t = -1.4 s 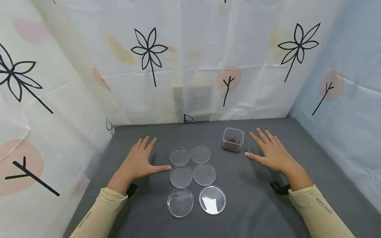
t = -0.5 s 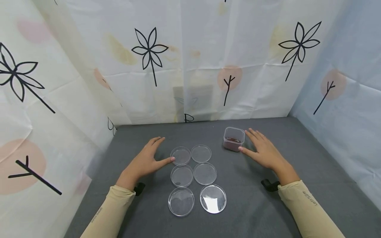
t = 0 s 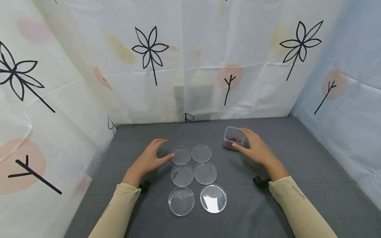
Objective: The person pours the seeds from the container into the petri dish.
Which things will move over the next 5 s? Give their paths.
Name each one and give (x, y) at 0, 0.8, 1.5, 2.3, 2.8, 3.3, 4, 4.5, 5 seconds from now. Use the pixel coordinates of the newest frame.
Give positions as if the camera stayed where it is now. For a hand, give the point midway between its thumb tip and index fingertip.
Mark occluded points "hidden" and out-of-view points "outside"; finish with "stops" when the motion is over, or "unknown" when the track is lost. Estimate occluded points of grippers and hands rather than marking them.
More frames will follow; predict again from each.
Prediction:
clear plastic seed container: (234, 138) (234, 138) (234, 140) (234, 139) (234, 139) (234, 140) (228, 137) (213, 135) (204, 136)
left hand: (170, 149) (174, 153) stops
right hand: (237, 137) (235, 136) (237, 136) (239, 137) (239, 137) (238, 138) (230, 137) (215, 137) (205, 138)

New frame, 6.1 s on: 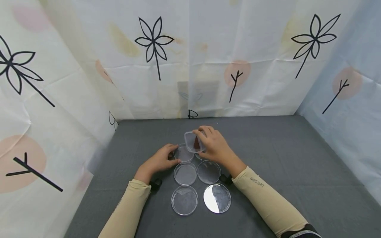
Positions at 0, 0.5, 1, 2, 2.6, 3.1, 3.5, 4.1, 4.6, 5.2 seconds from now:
clear plastic seed container: (195, 141) (193, 142) (192, 143) (191, 142) (191, 142) (191, 142) (190, 142) (192, 142) (196, 138) (215, 134)
right hand: (195, 142) (193, 143) (192, 143) (191, 145) (191, 144) (191, 144) (190, 145) (192, 143) (199, 138) (217, 134)

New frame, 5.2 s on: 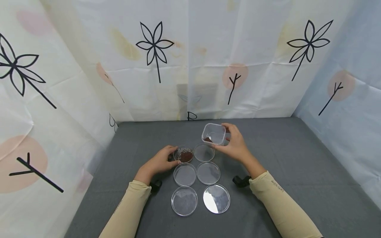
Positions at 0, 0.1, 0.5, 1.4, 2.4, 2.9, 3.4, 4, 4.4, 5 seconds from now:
clear plastic seed container: (214, 135) (218, 135) (230, 136) (237, 141) stops
right hand: (216, 135) (221, 134) (233, 135) (240, 139) (241, 140) (240, 139) (236, 137) (219, 142) (211, 148) (207, 150)

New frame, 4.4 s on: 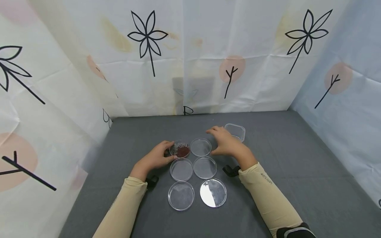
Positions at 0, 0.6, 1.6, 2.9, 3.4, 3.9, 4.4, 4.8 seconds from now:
clear round petri dish lid: (201, 147) (200, 147) (201, 146) (202, 140) (200, 140) (202, 138) (198, 142) (197, 145)
right hand: (207, 143) (203, 145) (202, 144) (198, 138) (199, 140) (195, 139) (193, 143) (192, 146)

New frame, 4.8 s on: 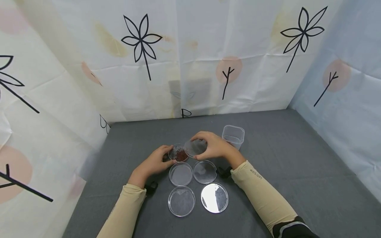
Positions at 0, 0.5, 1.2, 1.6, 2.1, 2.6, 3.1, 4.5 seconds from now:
clear round petri dish lid: (195, 148) (192, 150) (184, 151) (180, 152) stops
left hand: (173, 154) (172, 153) (172, 153) (171, 153) (172, 153) (172, 154) (171, 154) (167, 158)
right hand: (191, 149) (189, 152) (183, 153) (179, 155) (176, 155) (176, 155) (177, 152) (224, 136)

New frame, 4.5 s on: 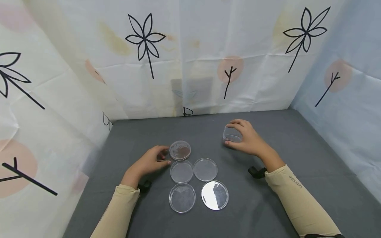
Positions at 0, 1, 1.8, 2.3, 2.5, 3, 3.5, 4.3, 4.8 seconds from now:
clear plastic seed container: (233, 136) (234, 137) (234, 137) (228, 135) (223, 135) (209, 145) (195, 155) (189, 156) (188, 157)
left hand: (168, 156) (174, 173) stops
right hand: (225, 135) (239, 132) (237, 134) (229, 135) (224, 136) (209, 145) (196, 155) (188, 158) (187, 159)

